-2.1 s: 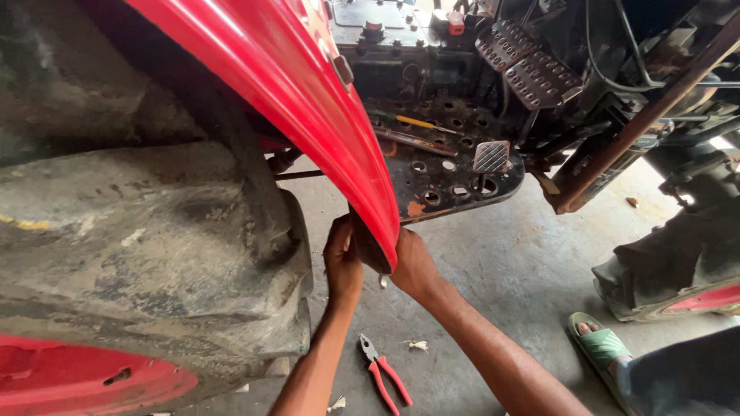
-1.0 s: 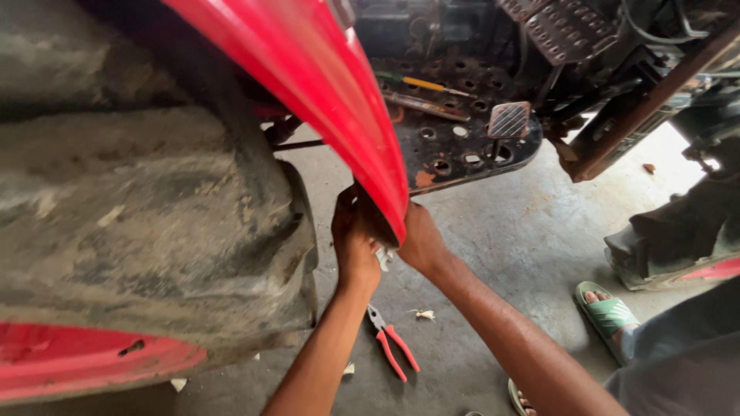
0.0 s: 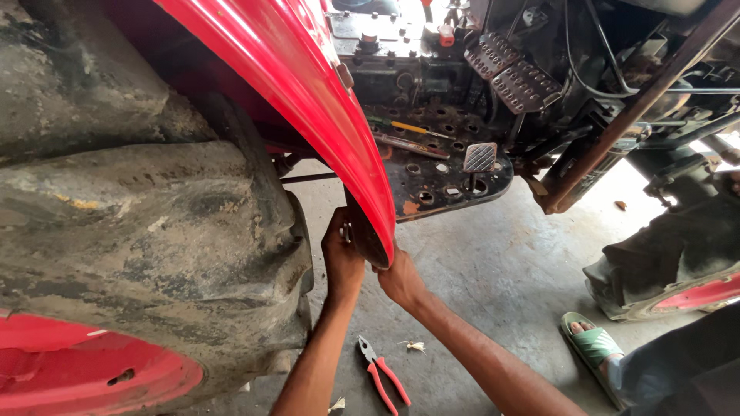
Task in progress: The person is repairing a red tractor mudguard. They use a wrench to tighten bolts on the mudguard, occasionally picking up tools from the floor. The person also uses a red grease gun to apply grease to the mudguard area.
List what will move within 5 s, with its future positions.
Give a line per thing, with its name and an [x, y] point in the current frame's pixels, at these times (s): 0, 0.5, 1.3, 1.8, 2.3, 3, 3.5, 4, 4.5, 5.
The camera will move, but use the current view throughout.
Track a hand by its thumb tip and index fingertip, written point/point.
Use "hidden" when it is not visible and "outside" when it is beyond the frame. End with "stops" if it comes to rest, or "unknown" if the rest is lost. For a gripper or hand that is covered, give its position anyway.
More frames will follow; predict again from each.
small open-ended wrench with yellow label: [346, 232] hidden hidden hidden [353, 244] [348, 318] [344, 375] stops
silver ring spanner: hidden hidden [381, 280] [364, 301] [385, 293] [381, 297] [382, 293] [375, 317] [369, 316] [363, 316]
left hand: [367, 230]/[363, 220] [366, 224]/[359, 221] [360, 227]/[360, 223] [369, 230]/[362, 228] [344, 236]/[349, 226] [355, 237]/[354, 239] [345, 242]/[355, 240] [351, 233]/[352, 221] [360, 232]/[357, 218] [361, 234]/[359, 223]
right hand: [384, 261]/[378, 254] [382, 261]/[382, 242] [387, 258]/[383, 236] [382, 267]/[372, 263] [369, 260]/[361, 265] [376, 289]/[358, 286] [373, 286]/[358, 283] [363, 269]/[360, 253] [347, 267]/[344, 250] [356, 268]/[352, 248]

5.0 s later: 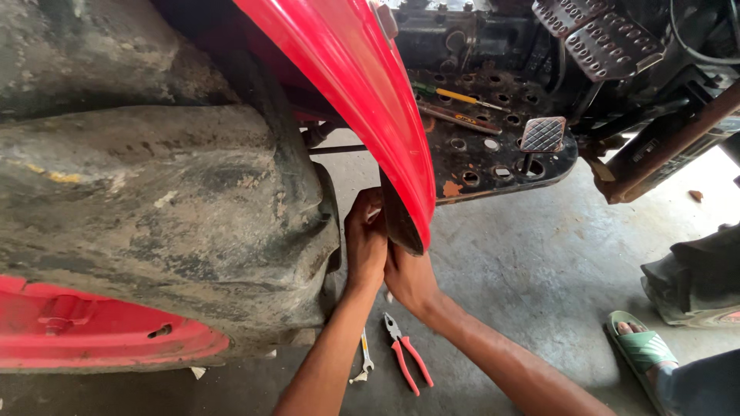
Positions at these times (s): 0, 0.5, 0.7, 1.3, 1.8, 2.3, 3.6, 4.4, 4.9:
small open-ended wrench with yellow label: [365, 351] [365, 351] [365, 351] [365, 351] [365, 351] [365, 351] [355, 355] [379, 319] [430, 219]
silver ring spanner: [390, 295] hidden hidden hidden [387, 257] [391, 268] hidden hidden [387, 252]
long ring spanner with yellow label: hidden hidden hidden hidden hidden outside [389, 410] stops
left hand: [393, 209]/[392, 198] [387, 210]/[394, 196] [387, 205]/[393, 195] [387, 200]/[395, 195] [381, 205]/[381, 201] [392, 225]/[380, 210] [370, 212]/[368, 196] [373, 209]/[372, 195] [386, 211]/[383, 194]
right hand: [385, 244]/[382, 223] [388, 244]/[383, 234] [394, 246]/[386, 236] [383, 243]/[378, 235] [424, 287]/[417, 281] outside [353, 364]/[359, 352] [380, 348]/[382, 343] [433, 235]/[414, 225]

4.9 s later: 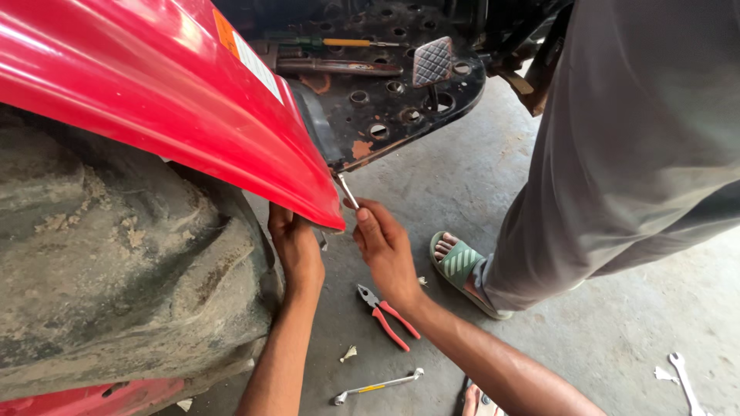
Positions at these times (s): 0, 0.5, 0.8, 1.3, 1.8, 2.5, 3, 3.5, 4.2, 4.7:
small open-ended wrench with yellow label: [349, 194] [344, 199] [343, 193] [337, 194] [335, 190] [359, 213] [359, 229] [350, 234] [339, 201] [334, 190]
left hand: [308, 197]/[302, 180] [308, 200]/[302, 182] [308, 199]/[303, 185] [307, 198]/[301, 180] [303, 194]/[300, 179] [293, 194]/[300, 188] [292, 196]/[298, 187] [295, 200]/[299, 186] [302, 211]/[295, 192] [300, 207]/[296, 193]
right hand: [360, 208]/[342, 203] [356, 214]/[340, 200] [349, 208]/[337, 192] [347, 211]/[335, 195] [348, 208]/[331, 194] [368, 211]/[359, 200] [364, 221]/[356, 205] [366, 221]/[355, 209] [346, 203]/[335, 188] [341, 195]/[327, 182]

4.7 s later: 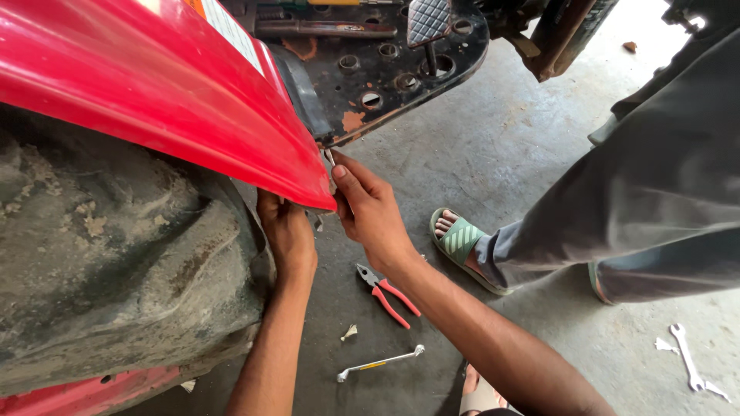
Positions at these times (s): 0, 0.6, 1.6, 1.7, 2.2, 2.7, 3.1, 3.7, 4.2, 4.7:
small open-ended wrench with yellow label: [331, 161] [325, 163] [326, 152] [324, 149] [352, 190] [399, 257] [424, 293] stops
ring spanner with yellow label: hidden hidden hidden hidden hidden [367, 234] [364, 230] [355, 227] [363, 223] [364, 194]
left hand: [296, 181]/[292, 166] [298, 182]/[299, 173] [299, 180]/[300, 167] [301, 180]/[300, 165] [297, 184]/[300, 179] [292, 202]/[283, 192] [313, 227]/[297, 218] [297, 185]/[298, 179] [294, 179]/[291, 160] [298, 179]/[291, 162]
right hand: [340, 168]/[324, 155] [338, 173]/[325, 161] [334, 162]/[321, 157] [331, 159]/[318, 151] [367, 194]/[359, 188] [394, 263]/[400, 259] [362, 248]/[367, 249] [367, 252]/[358, 250] [374, 251]/[366, 210] [373, 221]/[361, 182]

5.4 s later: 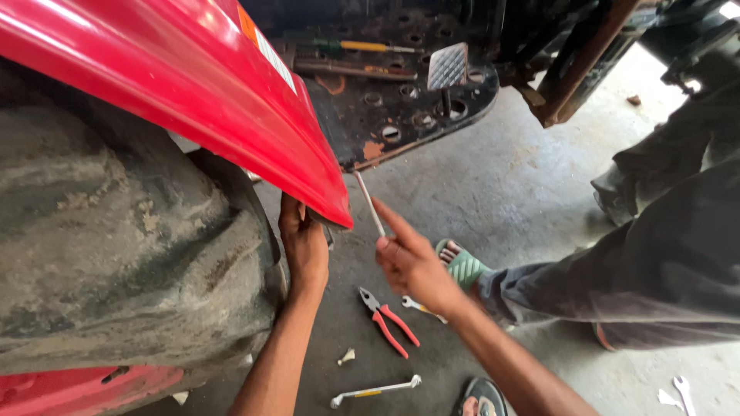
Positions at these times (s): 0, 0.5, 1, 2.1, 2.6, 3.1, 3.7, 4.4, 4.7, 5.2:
silver ring spanner: [328, 237] hidden hidden [327, 294] [312, 287] hidden hidden hidden [318, 244] [319, 284]
left hand: [315, 193]/[315, 178] [315, 197]/[314, 179] [315, 205]/[331, 213] [300, 221]/[308, 192] [287, 208]/[288, 189] [304, 200]/[300, 181] [297, 193]/[297, 178] [301, 198]/[303, 183] [302, 196]/[303, 189] [303, 194]/[306, 196]
right hand: [380, 246]/[373, 206] [366, 239]/[370, 195] [361, 247]/[360, 242] [331, 212]/[338, 197] [326, 212]/[324, 191] [328, 213]/[331, 195] [328, 209]/[330, 193] [325, 206]/[327, 198] [323, 207]/[325, 199] [318, 220]/[320, 204]

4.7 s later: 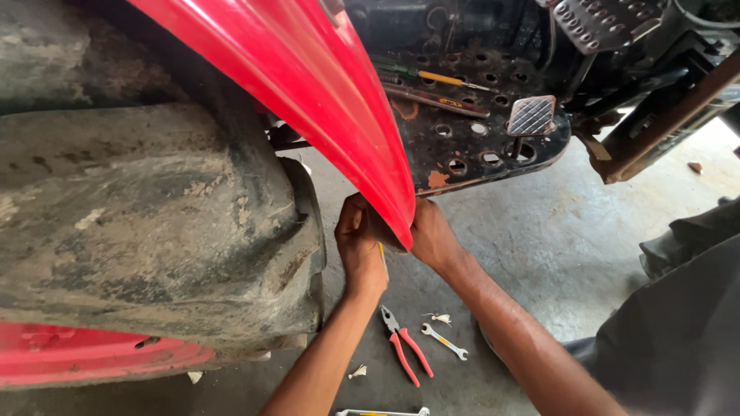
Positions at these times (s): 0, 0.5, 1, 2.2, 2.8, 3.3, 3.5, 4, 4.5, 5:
silver ring spanner: [382, 254] [379, 294] hidden [392, 312] [377, 311] hidden hidden hidden hidden hidden
left hand: [374, 206]/[374, 200] [377, 205]/[378, 207] [374, 231]/[387, 255] [369, 235]/[383, 234] [373, 224]/[383, 213] [368, 214]/[371, 192] [368, 214]/[373, 196] [371, 208]/[372, 199] [374, 220]/[373, 200] [374, 223]/[371, 198]
right hand: [388, 220]/[390, 212] [384, 232]/[387, 216] [381, 235]/[385, 229] [379, 219]/[382, 207] [381, 214]/[383, 195] [393, 208]/[394, 185] [394, 207]/[393, 187] [378, 212]/[382, 188] [376, 221]/[380, 191] [379, 227]/[379, 217]

